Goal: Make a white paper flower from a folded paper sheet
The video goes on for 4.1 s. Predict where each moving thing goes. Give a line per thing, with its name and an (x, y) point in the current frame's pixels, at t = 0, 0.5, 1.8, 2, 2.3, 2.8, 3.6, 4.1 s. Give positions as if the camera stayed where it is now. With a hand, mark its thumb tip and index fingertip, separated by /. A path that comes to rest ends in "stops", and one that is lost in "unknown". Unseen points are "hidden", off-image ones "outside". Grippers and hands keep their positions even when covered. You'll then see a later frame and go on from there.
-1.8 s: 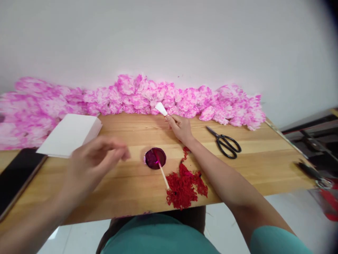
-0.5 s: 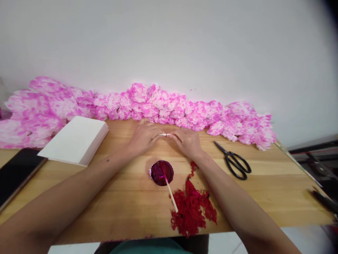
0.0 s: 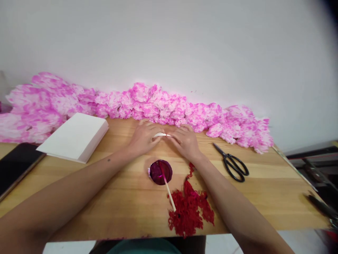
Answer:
white folded paper flower: (165, 135) (165, 136) (164, 136) (165, 138) (166, 142) (164, 139) (167, 142) (164, 137)
left hand: (162, 135)/(164, 134) (164, 136)/(162, 139) (162, 134)/(160, 138) (163, 136)/(162, 138) (164, 139)/(162, 141) (161, 136)/(163, 138) (164, 139)/(161, 142) (162, 136)/(160, 138)
right hand: (167, 137)/(165, 133) (166, 138)/(165, 137) (171, 136)/(166, 134) (169, 138)/(167, 137) (168, 138)/(169, 140) (176, 132)/(172, 131) (166, 139)/(167, 141) (177, 130)/(175, 130)

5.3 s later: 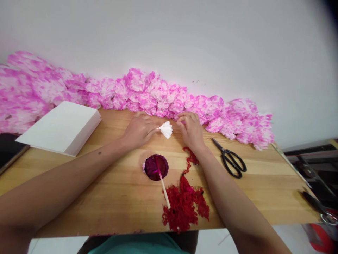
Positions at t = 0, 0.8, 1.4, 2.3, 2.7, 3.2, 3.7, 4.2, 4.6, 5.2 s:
left hand: (161, 129)/(160, 130) (162, 130)/(164, 131) (161, 128)/(160, 130) (162, 131)/(159, 134) (159, 126)/(157, 129) (163, 130)/(160, 132) (162, 129)/(160, 131) (156, 122)/(152, 127) (156, 120)/(157, 122) (159, 128)/(160, 130)
right hand: (176, 122)/(175, 124) (165, 132)/(163, 131) (173, 123)/(173, 126) (165, 130)/(164, 131) (177, 121)/(176, 123) (166, 129)/(165, 129) (167, 130)/(167, 119) (168, 127)/(169, 128) (168, 128)/(168, 128) (165, 130)/(167, 132)

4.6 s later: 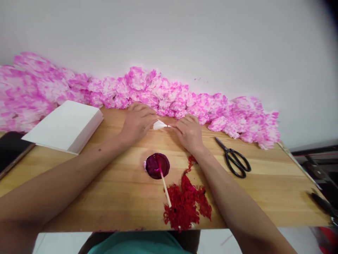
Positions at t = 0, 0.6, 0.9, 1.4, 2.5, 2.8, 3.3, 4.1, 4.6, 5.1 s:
left hand: (157, 119)/(158, 121) (160, 126)/(161, 129) (160, 125)/(159, 129) (157, 120)/(157, 122) (162, 125)/(159, 126) (157, 119)/(155, 122) (161, 124)/(159, 125) (156, 118)/(154, 120) (163, 126)/(162, 126) (159, 122)/(158, 123)

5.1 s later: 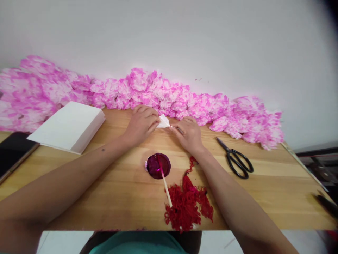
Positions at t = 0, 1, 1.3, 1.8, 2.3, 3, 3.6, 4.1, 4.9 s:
white folded paper flower: (167, 124) (167, 123) (167, 131) (165, 125) (166, 129) (166, 129) (166, 124) (168, 117) (178, 103)
left hand: (160, 122)/(159, 123) (159, 121)/(160, 119) (168, 133)/(171, 126) (162, 124)/(155, 129) (165, 128)/(159, 131) (160, 125)/(156, 130) (159, 122)/(157, 126) (167, 115)/(171, 114) (178, 94)/(175, 96)
right hand: (169, 127)/(171, 129) (170, 127)/(170, 129) (167, 130)/(167, 131) (174, 124)/(175, 127) (167, 129)/(166, 129) (169, 129)/(168, 130) (172, 126)/(169, 124) (173, 116)/(171, 116) (187, 98)/(183, 102)

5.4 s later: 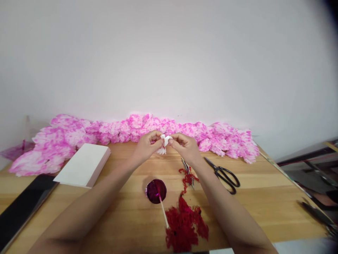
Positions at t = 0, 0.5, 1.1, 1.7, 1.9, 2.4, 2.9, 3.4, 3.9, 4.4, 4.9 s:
white folded paper flower: (164, 143) (161, 140) (167, 142) (167, 144) (168, 145) (165, 139) (166, 141) (166, 142) (168, 137) (163, 135) (165, 144)
left hand: (165, 141)/(163, 140) (160, 136)/(159, 137) (164, 137)/(163, 137) (161, 142)/(161, 146) (164, 144)/(165, 148) (167, 140)/(167, 144) (165, 136)/(163, 141) (165, 139)/(164, 141) (166, 138)/(164, 139) (158, 132)/(158, 143) (167, 142)/(160, 149)
right hand: (169, 141)/(167, 140) (173, 137)/(170, 130) (171, 140)/(167, 129) (171, 141)/(166, 131) (172, 139)/(167, 129) (169, 140)/(166, 138) (172, 137)/(169, 137) (170, 138)/(168, 139) (173, 134)/(172, 134) (172, 135)/(171, 138) (169, 139)/(166, 142)

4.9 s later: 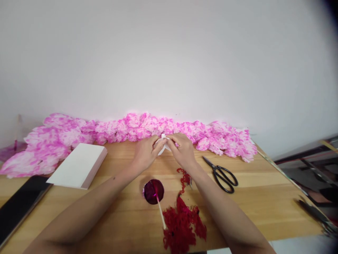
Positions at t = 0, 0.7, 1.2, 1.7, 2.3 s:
white folded paper flower: (163, 143) (162, 145) (173, 137) (167, 139) (164, 137)
left hand: (164, 141)/(158, 149) (164, 141)/(159, 149) (154, 133)/(157, 145) (165, 143)/(162, 150) (162, 141)/(160, 152)
right hand: (166, 139)/(164, 142) (168, 136)/(170, 145) (180, 128)/(182, 141) (180, 130)/(176, 142) (173, 133)/(169, 141)

